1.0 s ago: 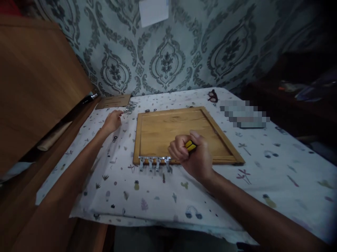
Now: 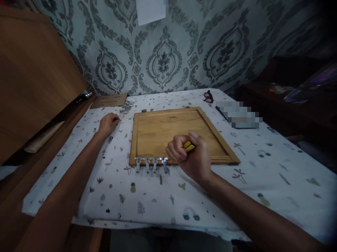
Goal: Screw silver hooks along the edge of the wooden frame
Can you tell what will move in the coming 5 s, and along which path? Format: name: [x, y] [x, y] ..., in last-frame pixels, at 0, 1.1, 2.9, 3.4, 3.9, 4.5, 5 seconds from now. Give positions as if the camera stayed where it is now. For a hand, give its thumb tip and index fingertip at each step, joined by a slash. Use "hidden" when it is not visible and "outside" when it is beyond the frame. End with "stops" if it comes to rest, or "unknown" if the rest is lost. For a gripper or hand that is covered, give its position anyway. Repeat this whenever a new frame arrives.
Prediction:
yellow and black screwdriver: [188, 146] [193, 147] [196, 150] [197, 150] [192, 149] [190, 149] [189, 149]
left hand: [121, 120]/[119, 118] [165, 160]/[163, 161] unknown
right hand: [190, 123]/[188, 156] [197, 122]/[188, 155] [198, 121]/[192, 155] [200, 123]/[192, 157] [199, 124]/[186, 156] [195, 124]/[186, 157] [201, 121]/[188, 157]

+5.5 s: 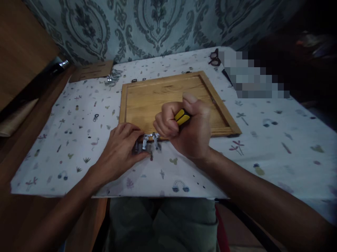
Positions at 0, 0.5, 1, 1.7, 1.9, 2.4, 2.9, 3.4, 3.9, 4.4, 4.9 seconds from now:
yellow and black screwdriver: [181, 118] [181, 118] [181, 119] [186, 114] [206, 105] [197, 106] [186, 108] [177, 107] [158, 115] [157, 112] [168, 104]
left hand: [147, 152]/[145, 136] [149, 150]/[145, 136] [159, 151]/[150, 135] [158, 149]/[153, 138] [158, 149]/[153, 137] [158, 149]/[153, 138] [158, 150]/[153, 139] [158, 150]/[152, 139] stops
right hand: [201, 69]/[181, 132] [199, 68]/[180, 132] [202, 71]/[179, 132] [203, 66]/[184, 127] [238, 38]/[203, 120] [224, 41]/[195, 118] [213, 43]/[185, 119] [208, 45]/[174, 118] [150, 94]/[156, 107] [155, 112]/[144, 98] [161, 92]/[170, 88]

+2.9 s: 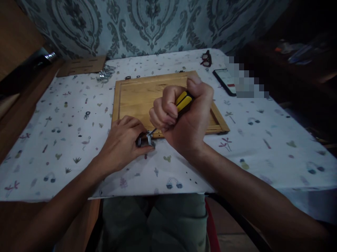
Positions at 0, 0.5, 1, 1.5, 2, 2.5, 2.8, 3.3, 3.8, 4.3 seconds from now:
yellow and black screwdriver: [181, 104] [172, 103] [153, 111] [152, 108] [163, 99] [159, 102] [160, 103] [159, 104] stops
right hand: [209, 36]/[180, 115] [203, 39]/[169, 114] [145, 88]/[150, 103] [150, 108]/[139, 93] [156, 87]/[165, 84] [150, 95]/[162, 87] [153, 92]/[164, 88] [150, 93]/[163, 89] [144, 101]/[172, 95] [144, 106]/[167, 97]

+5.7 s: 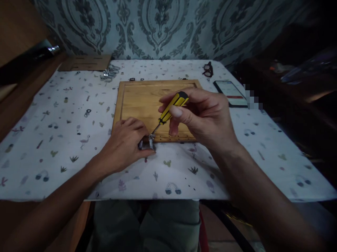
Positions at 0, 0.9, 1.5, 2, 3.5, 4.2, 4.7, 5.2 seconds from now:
yellow and black screwdriver: [168, 111] [175, 113] [175, 114] [168, 114] [172, 110] [173, 111] [174, 110] [180, 110]
left hand: [154, 153]/[148, 140] [154, 153]/[147, 141] [153, 152]/[148, 140] [154, 152]/[150, 140] [156, 155]/[147, 133] [155, 153]/[148, 139] stops
right hand: [167, 109]/[165, 104] [170, 106]/[173, 109] [162, 115]/[179, 110] [159, 121]/[171, 115] [160, 111]/[177, 114] [160, 112]/[179, 114] [161, 112]/[179, 114] [168, 109]/[187, 113]

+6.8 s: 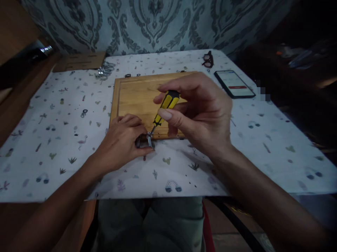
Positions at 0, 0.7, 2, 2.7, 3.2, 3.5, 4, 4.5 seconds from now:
yellow and black screwdriver: [165, 109] [171, 110] [174, 106] [170, 104] [176, 98] [178, 92] [174, 88] [170, 89]
right hand: [157, 110]/[163, 90] [161, 109]/[168, 95] [169, 98]/[175, 94] [168, 99]/[167, 87] [172, 96]/[170, 88] [185, 82]/[169, 76] [180, 84]/[173, 68] [175, 92]/[172, 71]

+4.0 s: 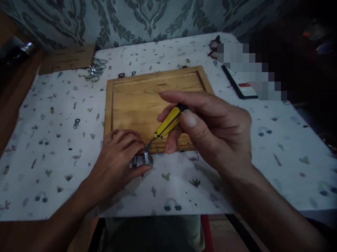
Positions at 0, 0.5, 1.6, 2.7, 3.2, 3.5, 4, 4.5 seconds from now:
yellow and black screwdriver: [168, 124] [163, 122] [147, 160] [153, 139] [155, 137] [158, 137] [173, 133] [172, 136]
right hand: [176, 119]/[165, 96] [170, 124]/[164, 99] [132, 173]/[134, 161] [134, 162]/[147, 141] [129, 153]/[157, 135] [129, 150]/[165, 136] [151, 140]/[171, 130] [151, 143]/[170, 136]

